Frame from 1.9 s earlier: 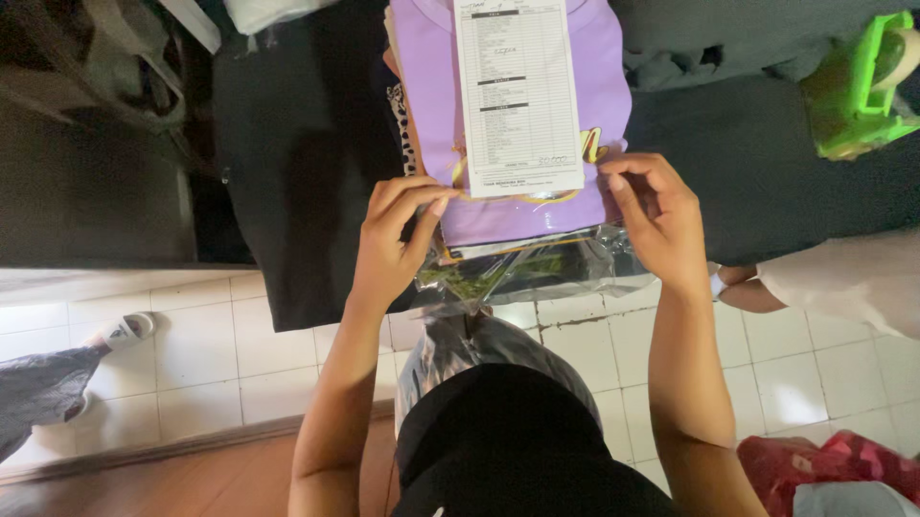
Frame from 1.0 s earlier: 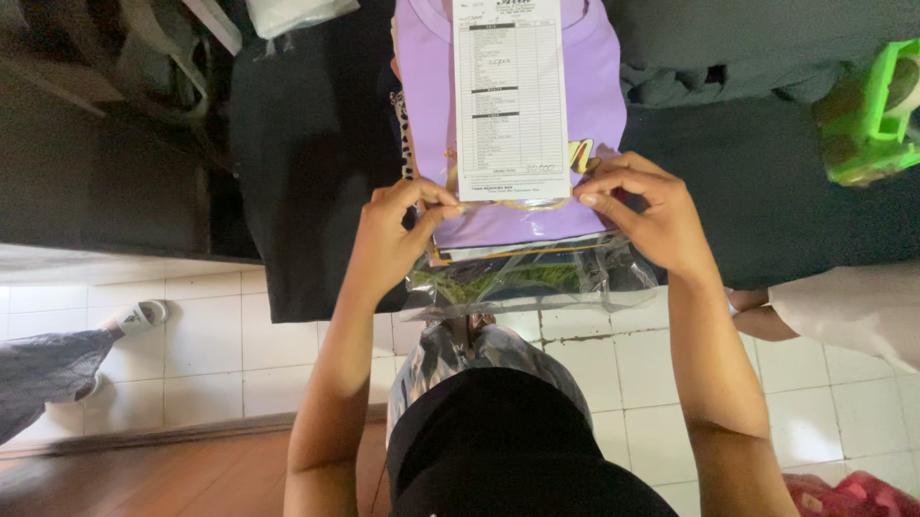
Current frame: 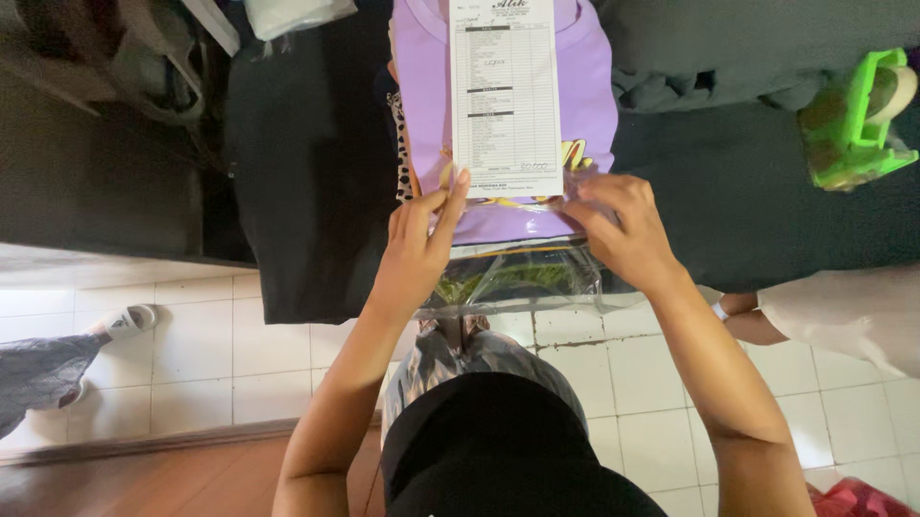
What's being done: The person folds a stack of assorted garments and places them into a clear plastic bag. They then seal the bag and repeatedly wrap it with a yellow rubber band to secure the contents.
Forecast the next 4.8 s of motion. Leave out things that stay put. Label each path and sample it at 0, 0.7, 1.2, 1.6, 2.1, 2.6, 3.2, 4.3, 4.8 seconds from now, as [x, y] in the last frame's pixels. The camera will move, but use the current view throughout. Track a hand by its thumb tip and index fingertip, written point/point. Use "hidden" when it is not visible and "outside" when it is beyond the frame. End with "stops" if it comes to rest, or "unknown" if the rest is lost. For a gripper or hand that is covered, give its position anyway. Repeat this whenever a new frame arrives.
clear plastic bag: [512, 264] [513, 263] [513, 260] [515, 259] [555, 258] [555, 255] [550, 254] [569, 238] [505, 262]
left hand: [450, 222]/[464, 178] [448, 222]/[470, 183] [442, 208]/[472, 179] [439, 161]/[466, 140] [555, 197]/[563, 183] [588, 179]/[574, 172] [589, 173]/[578, 158] [568, 183]/[573, 157] [424, 214]/[416, 204]
right hand: [585, 215]/[567, 205] [578, 201]/[566, 200] [578, 173]/[569, 165] [567, 162]/[568, 155] [631, 163]/[625, 155] [600, 199]/[602, 193] [603, 198]/[600, 196] [643, 145]/[644, 128] [520, 204]/[512, 179]

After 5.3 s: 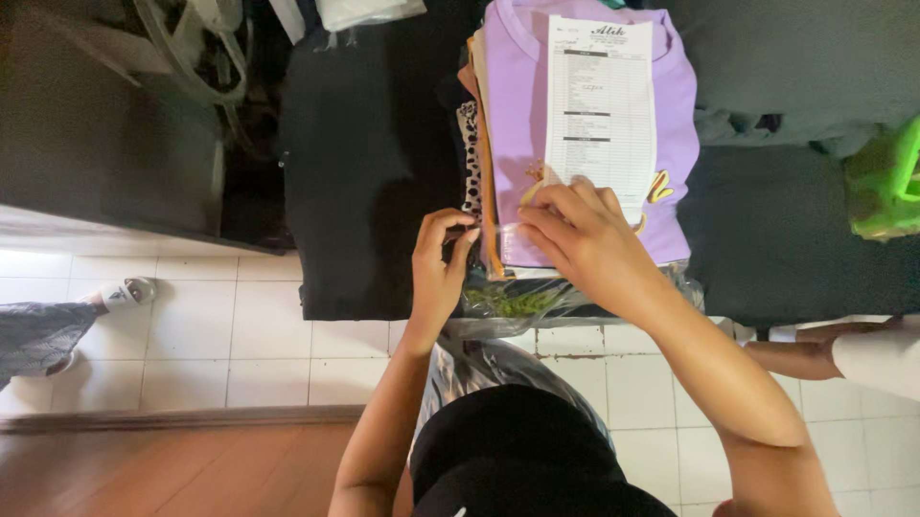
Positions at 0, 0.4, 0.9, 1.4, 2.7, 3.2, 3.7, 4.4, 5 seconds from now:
clear plastic bag: [553, 290] [548, 298] [538, 302] [542, 298] [550, 292] [552, 290] [550, 292] [542, 298] [536, 282]
left hand: [473, 233]/[468, 221] [471, 239]/[468, 225] [473, 239]/[476, 234] [466, 233]/[465, 232] [462, 215]/[470, 217] [467, 216]/[472, 206] [472, 213]/[473, 206] [456, 194]/[463, 179] [477, 228]/[486, 221]
right hand: [530, 244]/[524, 222] [494, 244]/[493, 229] [493, 236]/[489, 218] [491, 226]/[485, 209] [479, 208]/[481, 196] [466, 215]/[485, 189] [470, 212]/[476, 197] [458, 195]/[456, 180] [649, 236]/[650, 226]

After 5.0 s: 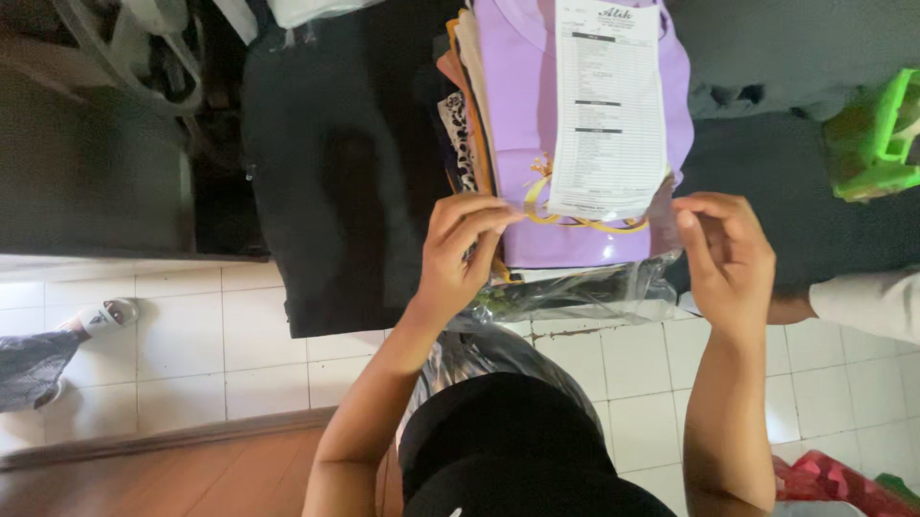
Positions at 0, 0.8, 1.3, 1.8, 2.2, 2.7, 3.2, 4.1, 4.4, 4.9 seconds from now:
clear plastic bag: [568, 273] [603, 281] [604, 287] [605, 285] [610, 284] [609, 281] [611, 284] [637, 289] [637, 282] [625, 275]
left hand: [503, 221]/[513, 214] [515, 211]/[533, 196] [527, 217]/[525, 203] [513, 210]/[552, 185] [529, 210]/[580, 171] [517, 213]/[581, 172] [541, 179]/[546, 151] [636, 224]/[649, 187] [638, 221]/[655, 186] [661, 191]/[679, 175]
right hand: [681, 214]/[681, 204] [652, 210]/[642, 199] [651, 222]/[647, 206] [646, 225]/[650, 205] [646, 213]/[645, 184] [660, 192]/[649, 173] [647, 163]/[653, 155] [682, 162]/[679, 162] [671, 193]/[669, 184] [655, 194]/[643, 199]

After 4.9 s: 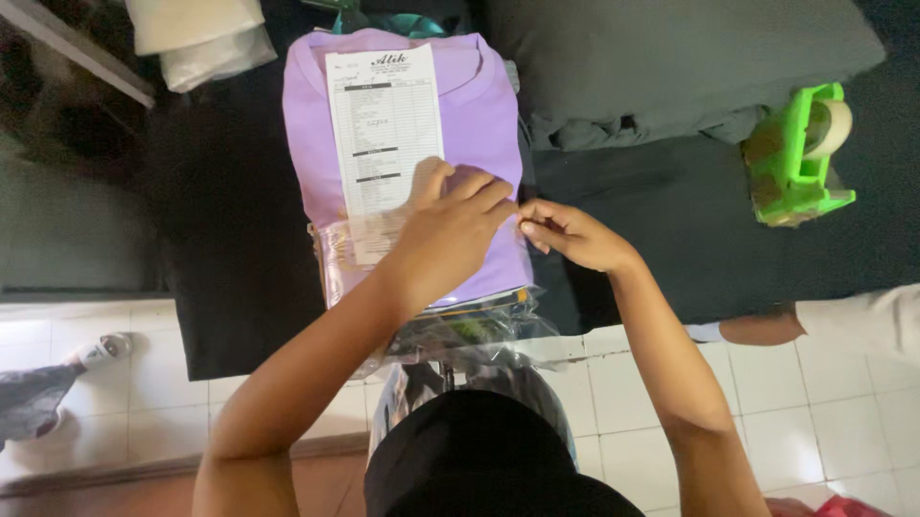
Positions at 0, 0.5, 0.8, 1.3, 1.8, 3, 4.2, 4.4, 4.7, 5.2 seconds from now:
clear plastic bag: [446, 313] [440, 311] [429, 311] [426, 316] [431, 311] [435, 320] stops
left hand: [490, 226]/[509, 209] [505, 216]/[504, 206] [505, 205]/[505, 189] [516, 238]/[508, 239] [527, 231]/[519, 228] outside/[836, 490] outside outside outside outside
right hand: [524, 226]/[517, 230] [522, 216]/[518, 219] [513, 204]/[514, 209] [526, 236]/[521, 234] [517, 238]/[517, 232] outside/[855, 491] outside outside outside outside

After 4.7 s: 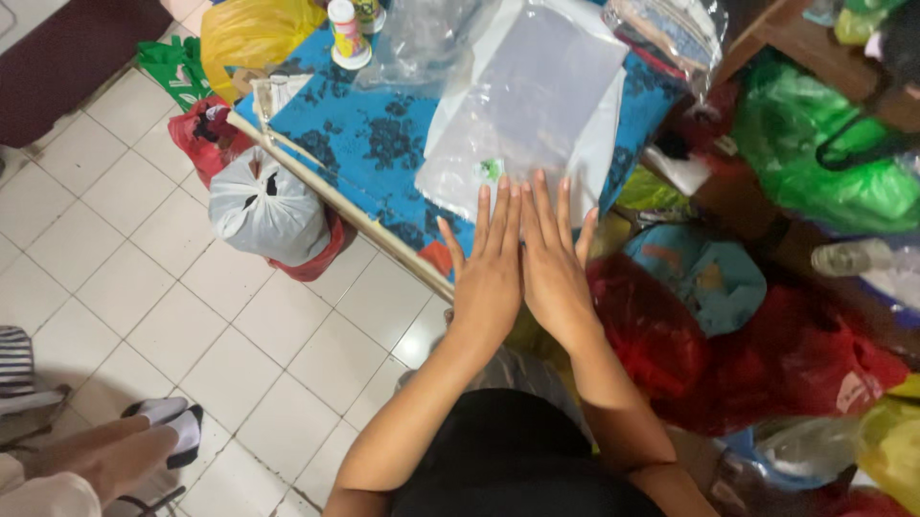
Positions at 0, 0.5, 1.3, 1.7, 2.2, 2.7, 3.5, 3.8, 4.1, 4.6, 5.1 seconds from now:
left hand: [509, 249]/[513, 190] [496, 205]/[497, 144] [429, 248]/[405, 188] [279, 486]/[202, 462] outside outside outside outside outside outside outside
right hand: [532, 247]/[526, 188] [521, 202]/[508, 138] [447, 229]/[417, 175] [284, 458]/[212, 434] outside outside outside outside outside outside outside

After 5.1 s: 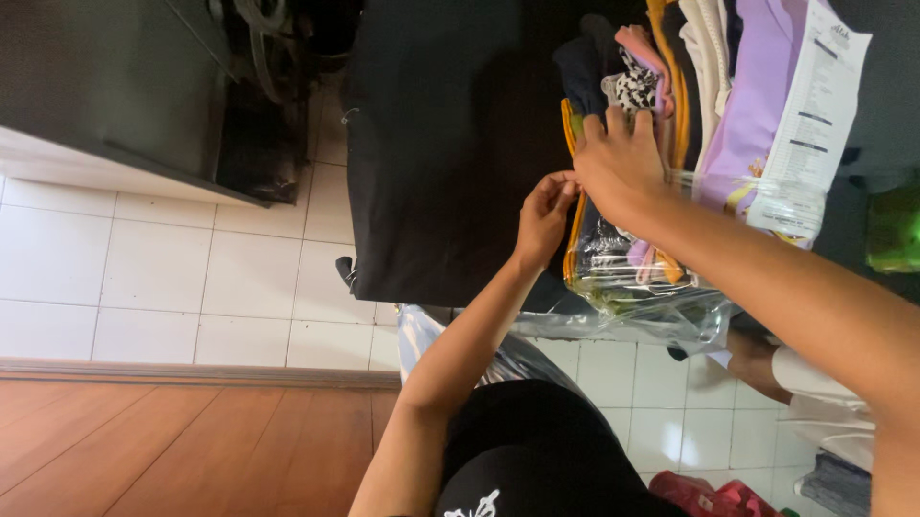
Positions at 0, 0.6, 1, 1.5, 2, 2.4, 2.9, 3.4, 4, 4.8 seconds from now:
clear plastic bag: [654, 273] [673, 256] [677, 256] [687, 248] [702, 253] [701, 258] [717, 266] [671, 262] [649, 266] [624, 268]
stack of folded clothes with lilac shirt: [697, 144] [710, 141] [713, 147] [725, 139] [744, 149] [746, 151] [759, 158] [729, 149] [712, 142] [702, 154]
left hand: [572, 182]/[582, 174] [591, 187]/[598, 180] [595, 180]/[598, 180] [611, 176]/[615, 168] [616, 171]/[619, 168] [617, 184]/[623, 175] [628, 182]/[632, 172] [603, 161]/[604, 154] [606, 169]/[607, 159] [608, 145]/[610, 141]
right hand: [586, 172]/[593, 147] [604, 169]/[618, 167] [610, 165]/[626, 159] [630, 160]/[646, 155] [649, 159]/[664, 153] [630, 185]/[652, 178] [652, 175]/[647, 144] [612, 164]/[615, 145] [667, 191]/[665, 176] [629, 147]/[646, 121]

